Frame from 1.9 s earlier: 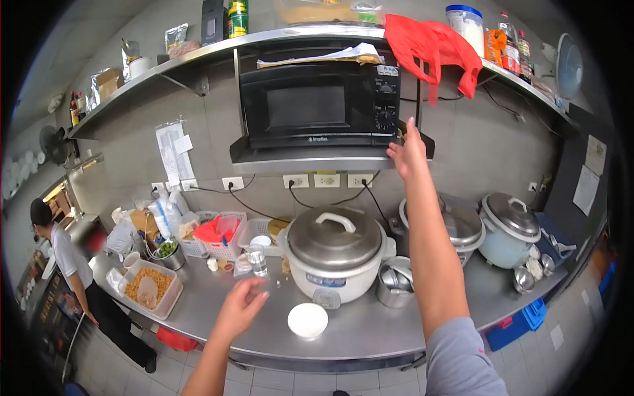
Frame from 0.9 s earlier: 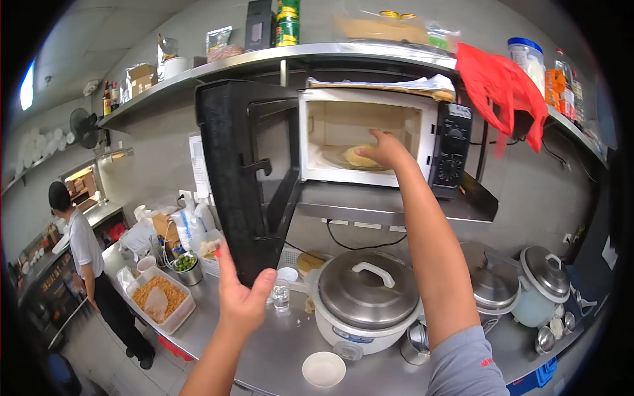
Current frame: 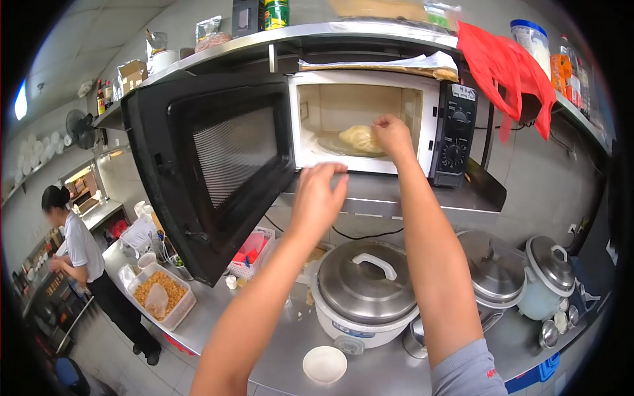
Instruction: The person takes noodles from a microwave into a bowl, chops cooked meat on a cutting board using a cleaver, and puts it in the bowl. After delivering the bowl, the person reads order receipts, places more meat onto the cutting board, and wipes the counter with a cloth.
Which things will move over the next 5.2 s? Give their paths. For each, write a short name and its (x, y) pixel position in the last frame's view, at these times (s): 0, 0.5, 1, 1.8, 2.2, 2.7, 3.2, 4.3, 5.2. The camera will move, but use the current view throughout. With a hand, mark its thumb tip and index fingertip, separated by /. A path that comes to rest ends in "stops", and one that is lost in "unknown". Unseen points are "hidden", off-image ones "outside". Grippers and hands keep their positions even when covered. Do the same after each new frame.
clear plastic bag: (361, 139) (355, 139) (359, 141) (380, 133) (390, 129) (374, 347) (304, 357) hidden outside
yellow noodles: (360, 139) (355, 139) (359, 141) (380, 133) (390, 133) (376, 353) (305, 359) (237, 374) hidden
white paper bowl: (325, 364) (325, 364) (325, 364) (325, 364) (325, 364) (325, 364) (325, 364) (237, 377) hidden
left hand: (344, 176)/(340, 165) (343, 143)/(338, 130) (356, 142)/(345, 141) (358, 122)/(356, 120) (375, 87)/(371, 84) (334, 331)/(331, 329) (296, 365)/(290, 350) (232, 393)/(220, 377) unknown
right hand: (376, 122)/(378, 121) (363, 130)/(363, 126) (365, 146)/(364, 139) (395, 120)/(396, 123) (421, 125)/(414, 127) (412, 328)/(409, 329) (309, 348)/(309, 347) (269, 366)/(268, 361) outside

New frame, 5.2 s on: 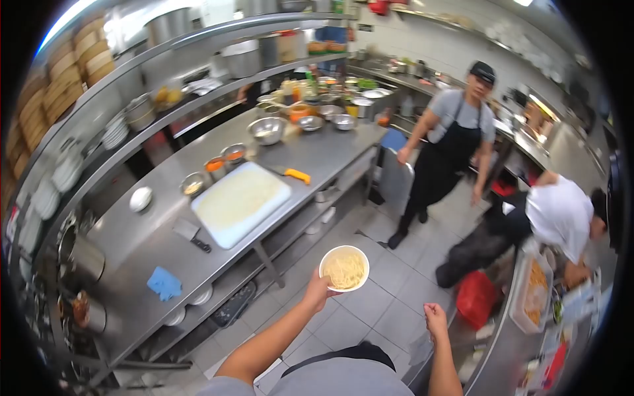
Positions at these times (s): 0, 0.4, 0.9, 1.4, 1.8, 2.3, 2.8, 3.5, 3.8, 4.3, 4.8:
clear plastic bag: (422, 345) (394, 286) (371, 219) (355, 193) (337, 162) (327, 145) (318, 129) (380, 132) (404, 141) hidden hidden
yellow noodles: (344, 268) (303, 226) (308, 169) (297, 150) stops
white paper bowl: (344, 269) (304, 225) (309, 166) (296, 149) stops
left hand: (331, 280)/(329, 261) (296, 237)/(288, 224) (302, 170)/(295, 164) (286, 144)/(285, 146) (281, 147)/(279, 149) (284, 144)/(282, 147) (319, 131)/(313, 130) (344, 146)/(345, 148) (359, 141)/(358, 144) (362, 148)/(360, 152) (354, 158)/(352, 164)
right hand: (425, 304)/(425, 304) (382, 249)/(383, 251) (356, 193)/(355, 195) (349, 167)/(349, 170) (316, 143)/(318, 145) (305, 142)/(303, 142) (307, 114)/(303, 116) (384, 132)/(384, 128) (404, 141)/(404, 139) (389, 150)/(388, 151) (398, 169)/(400, 170)

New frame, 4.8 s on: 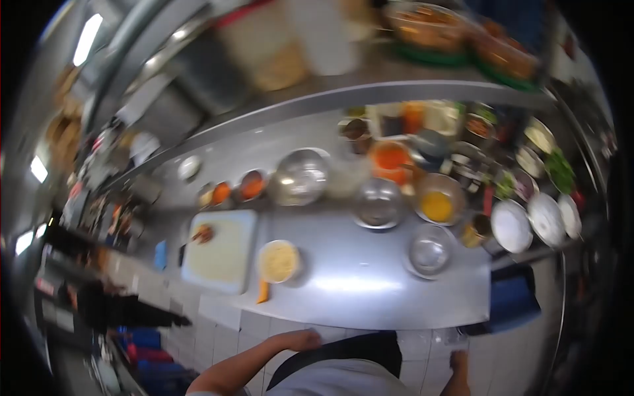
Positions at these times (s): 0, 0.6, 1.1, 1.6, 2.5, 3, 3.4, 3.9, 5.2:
black-handled cleaver: (185, 243) (185, 243) (183, 235) (177, 234) (198, 248) (203, 246) (191, 245) (192, 244) (307, 379)
left hand: (319, 344)/(317, 342) (178, 265)/(179, 266) (176, 252)/(174, 251) (163, 265)/(166, 263) (176, 255)/(176, 252) (186, 251)/(185, 246) (176, 259)/(175, 251) (177, 259)/(173, 245) (295, 341)/(298, 345)
right hand: (451, 353)/(452, 354) (262, 340)/(269, 341) (184, 312)/(189, 309) (168, 260)/(172, 256) (185, 259)/(190, 251) (188, 264)/(195, 258) (180, 261)/(184, 253) (182, 259)/(186, 251) outside

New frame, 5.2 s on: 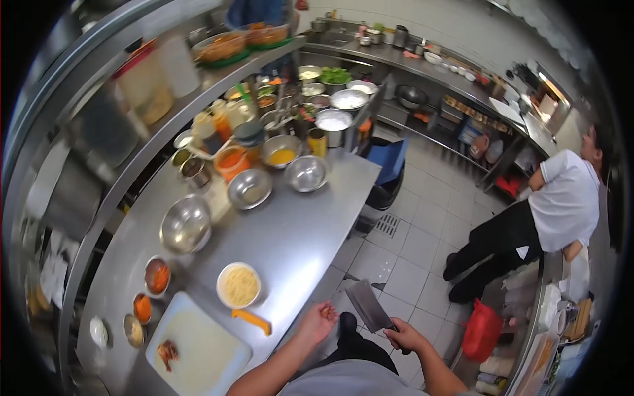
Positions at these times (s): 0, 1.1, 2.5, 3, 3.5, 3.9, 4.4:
black-handled cleaver: (369, 307) (351, 293) (197, 356) (163, 365) (166, 367) (177, 368) (179, 367)
roasted chicken leg: (167, 352) (167, 352) (177, 372) stops
left hand: (323, 300)/(328, 300) (243, 374)/(249, 373) (179, 389)/(173, 383) (178, 381)/(174, 380) (179, 381)/(176, 381) (112, 365)/(104, 361) (143, 356)/(132, 348)
right hand: (384, 331)/(385, 329) (363, 322)/(364, 318) (225, 372)/(221, 362) (186, 373)/(180, 364) (186, 373)/(183, 365) stops

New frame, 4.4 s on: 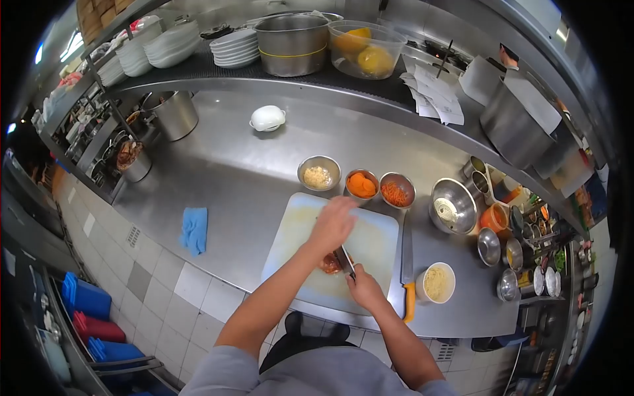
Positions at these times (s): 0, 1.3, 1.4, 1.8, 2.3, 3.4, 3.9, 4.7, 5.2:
black-handled cleaver: (345, 260) (331, 241) (328, 245) (323, 235) (316, 245) (397, 292) (390, 288) (357, 302) (350, 292)
roasted chicken leg: (331, 262) (323, 262) (324, 263) (320, 266) (333, 258) (336, 262) (344, 264) (338, 264) (341, 269)
left hand: (356, 224)/(357, 207) (305, 259)/(310, 251) (307, 263)/(312, 254) (302, 268)/(302, 258) (304, 270)/(304, 261) (358, 285)/(363, 282) (338, 272)/(346, 263) (321, 273)/(340, 249) (331, 285)/(351, 256)
right hand: (349, 276)/(357, 271) (336, 278)/(346, 276) (333, 281)/(342, 279) (321, 279)/(332, 272) (321, 279)/(332, 276) (393, 323)/(397, 326) (389, 321)/(393, 322) (348, 329)/(348, 329) (335, 315)/(335, 317)

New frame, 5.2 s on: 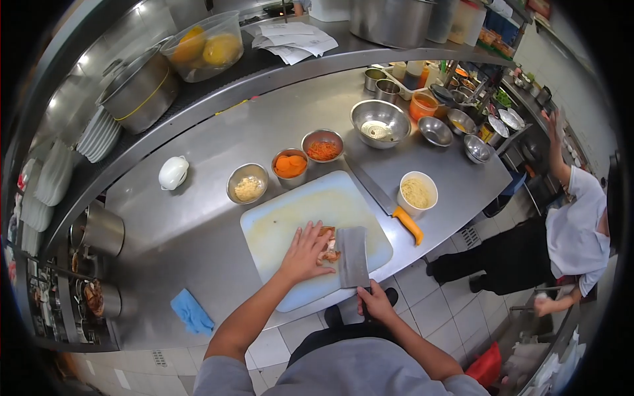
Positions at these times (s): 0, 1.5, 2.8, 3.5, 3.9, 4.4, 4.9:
black-handled cleaver: (353, 258) (459, 221) (480, 221) (488, 212) (488, 209) (426, 220) (334, 238)
roasted chicken leg: (328, 247) (430, 188) (434, 193) (433, 191) (434, 189) (426, 189) (426, 189)
left hand: (332, 266)/(327, 230) (441, 192)/(438, 167) (439, 193)/(445, 178) (448, 195)/(442, 175) (449, 193)/(444, 175) (400, 162)/(391, 147) (362, 187)/(358, 175)
right hand: (358, 287)/(359, 287) (458, 249)/(456, 253) (478, 252)/(476, 254) (484, 242)/(481, 245) (485, 238)/(483, 240) (436, 246)/(432, 242) (344, 247)/(340, 231)

